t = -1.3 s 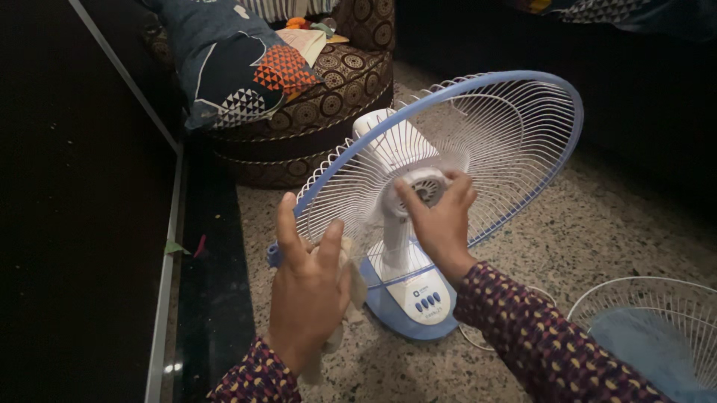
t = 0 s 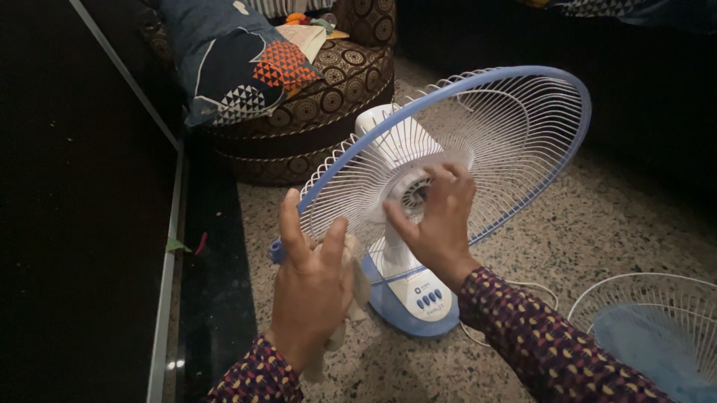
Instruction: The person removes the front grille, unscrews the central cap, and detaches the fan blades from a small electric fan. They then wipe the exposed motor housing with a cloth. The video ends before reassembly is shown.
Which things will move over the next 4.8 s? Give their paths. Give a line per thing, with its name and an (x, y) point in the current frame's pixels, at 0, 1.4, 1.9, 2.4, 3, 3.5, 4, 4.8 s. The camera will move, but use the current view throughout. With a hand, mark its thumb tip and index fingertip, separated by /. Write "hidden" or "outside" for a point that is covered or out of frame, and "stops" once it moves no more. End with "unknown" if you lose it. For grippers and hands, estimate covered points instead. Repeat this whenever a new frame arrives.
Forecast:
white plastic locking ring: (414, 195) (416, 197) (426, 199) (438, 209) (438, 224) (490, 277) (609, 329) (661, 393)
blue-rimmed wire fan grille: (437, 170) (436, 170) (435, 170) (433, 173) (426, 184) stops
beige cloth: (354, 285) (352, 288) (353, 286) (364, 283) (388, 316) (446, 375) outside outside
left hand: (349, 258)/(336, 216) (347, 260)/(338, 218) (349, 256)/(339, 208) (354, 269)/(352, 221) (395, 291)/(396, 246) (461, 319)/(438, 256) (547, 383)/(540, 315) outside/(600, 371)
right hand: (390, 204)/(425, 170) (396, 206)/(435, 170) (398, 209)/(445, 171) (427, 229)/(451, 206) (439, 258)/(455, 242) (497, 324)/(507, 309) (585, 377)/(593, 369) outside

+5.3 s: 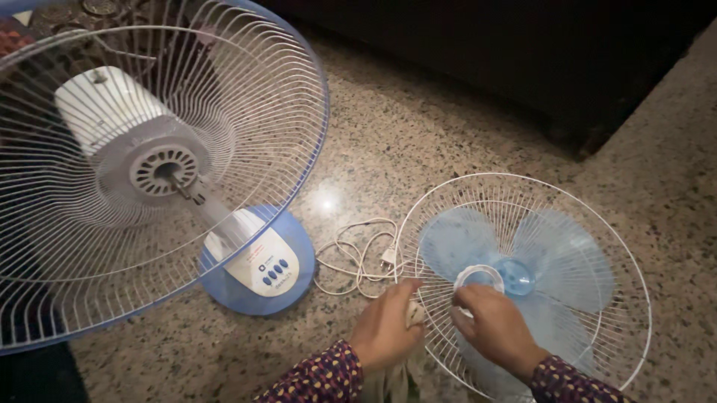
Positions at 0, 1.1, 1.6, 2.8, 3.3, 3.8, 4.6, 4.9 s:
white plastic locking ring: (478, 285) (454, 300) hidden hidden hidden hidden hidden hidden
blue-rimmed wire fan grille: (159, 168) (159, 168) (159, 168) (193, 162) (192, 161) (174, 156) (179, 151) (181, 151)
beige cloth: (398, 378) (255, 345) (192, 357) outside outside outside (104, 390) (133, 384)
left hand: (418, 325)/(417, 281) (241, 316)/(234, 298) (189, 299)/(186, 299) (44, 332)/(44, 336) (49, 307)/(55, 346) (40, 328)/(28, 288) (56, 317)/(64, 327) (73, 326)/(79, 328)
right hand: (452, 312)/(458, 305) (274, 298)/(272, 288) (277, 231)/(284, 212) (340, 110)/(359, 83) (214, 178)/(228, 177) (160, 189)/(187, 138) stops

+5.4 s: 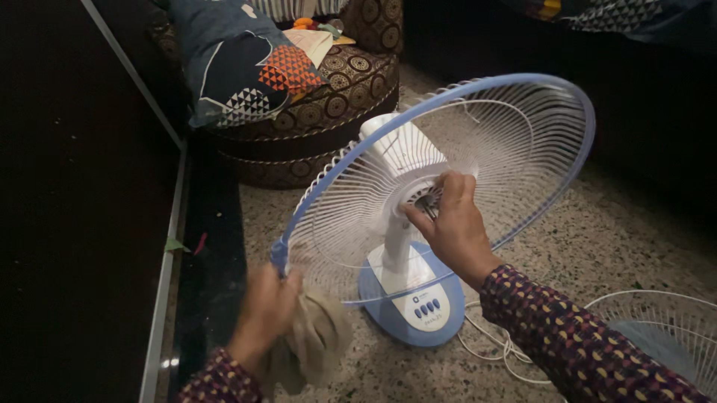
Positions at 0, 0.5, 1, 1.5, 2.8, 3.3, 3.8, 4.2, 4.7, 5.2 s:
blue-rimmed wire fan grille: (432, 188) (431, 190) (433, 192) (432, 194) (432, 202) (428, 202) (429, 201) (431, 207) (446, 225) (488, 235)
beige cloth: (314, 338) (329, 354) (341, 359) (337, 360) (325, 350) (327, 353) (325, 349) (344, 359) (330, 356) (352, 373)
left hand: (296, 273)/(285, 284) (308, 290)/(303, 310) (316, 303)/(315, 314) (317, 309)/(320, 320) (304, 298)/(306, 297) (304, 300)/(307, 315) (299, 294)/(296, 315) (315, 309)/(320, 306) (313, 300)/(311, 312) (337, 323)/(340, 325)
right hand: (406, 210)/(439, 182) (407, 211)/(441, 183) (407, 212)/(440, 185) (406, 214)/(439, 184) (421, 225)/(450, 213) (517, 210)/(569, 193) (546, 214)/(552, 206) (556, 195)/(563, 189) (554, 241)/(561, 234) (618, 257)/(623, 245)

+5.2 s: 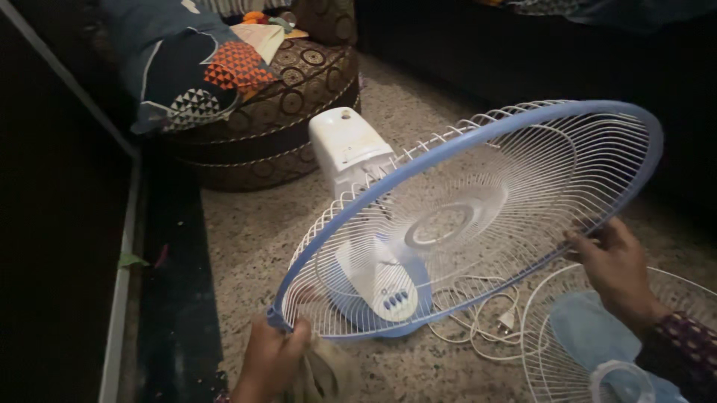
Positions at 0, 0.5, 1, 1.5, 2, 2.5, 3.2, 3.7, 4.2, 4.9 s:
blue-rimmed wire fan grille: (448, 222) (548, 262) outside outside outside (533, 252) stops
beige cloth: (320, 372) (393, 397) outside outside outside outside (440, 361) (452, 229) (397, 174) (392, 216)
white and blue fan body: (363, 229) (363, 229) (363, 229) (363, 229) (363, 229) (363, 229) (363, 229) (363, 229) (351, 218) (355, 235)
left hand: (302, 323)/(306, 324) (382, 348)/(390, 327) (498, 374)/(500, 356) (521, 379)/(516, 367) (529, 376)/(522, 367) (520, 375)/(505, 369) (430, 292)/(435, 298) (347, 256)/(348, 253) (322, 181)/(318, 169) (304, 188)/(315, 176)
right hand: (570, 234)/(574, 221) (676, 278)/(671, 270) outside outside outside outside (427, 358)/(435, 323) (467, 214)/(470, 200) (393, 147)/(397, 142) (383, 183)/(385, 168)

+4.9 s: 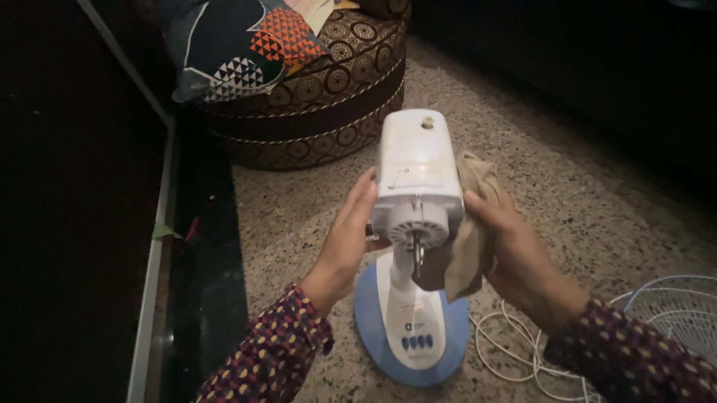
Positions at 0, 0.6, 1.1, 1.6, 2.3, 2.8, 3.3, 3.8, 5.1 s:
beige cloth: (470, 229) (495, 261) (465, 256) (451, 215) (476, 265) (471, 206) (516, 197) (467, 279) (454, 239)
white and blue fan body: (412, 241) (417, 263) (423, 264) (422, 257) (423, 258) (421, 263) stops
left hand: (367, 186)/(375, 170) (432, 228)/(400, 179) (449, 253)/(393, 168) (465, 255)/(394, 173) (457, 259)/(395, 173) (455, 263)/(390, 175) (461, 266)/(376, 169) (457, 267)/(367, 166) (460, 261)/(371, 171)
right hand: (468, 190)/(464, 169) (512, 220)/(504, 201) (461, 218)/(454, 192) (450, 230)/(445, 202) (471, 230)/(465, 211) (479, 212)/(471, 204) (401, 181)/(398, 180) (419, 232)/(407, 211) (409, 188)/(408, 184)

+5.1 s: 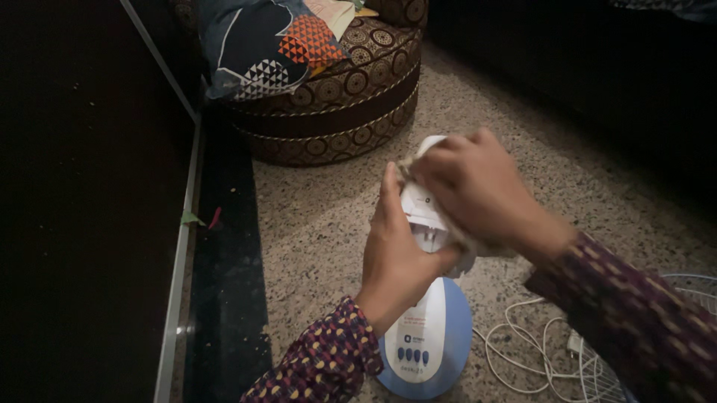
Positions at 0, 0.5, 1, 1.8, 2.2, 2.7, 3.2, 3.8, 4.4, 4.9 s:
beige cloth: (459, 229) (494, 243) (482, 291) (517, 269) (481, 235) (479, 198) (471, 200) (478, 190) (470, 219) (470, 238)
left hand: (465, 249)/(385, 164) (463, 247)/(394, 165) (467, 247)/(390, 163) (399, 232)/(359, 194) (478, 268)/(395, 157) (480, 275)/(398, 165) (463, 268)/(396, 164) (412, 256)/(398, 136) (446, 248)/(392, 157) (439, 251)/(402, 156)
right hand: (419, 181)/(418, 178) (481, 186)/(477, 173) (494, 242)/(479, 221) (545, 230)/(528, 217) (478, 192)/(470, 181) (483, 246)/(459, 231) (469, 225)/(454, 210) (424, 231)/(410, 198) (471, 205)/(460, 167) (482, 221)/(476, 176)

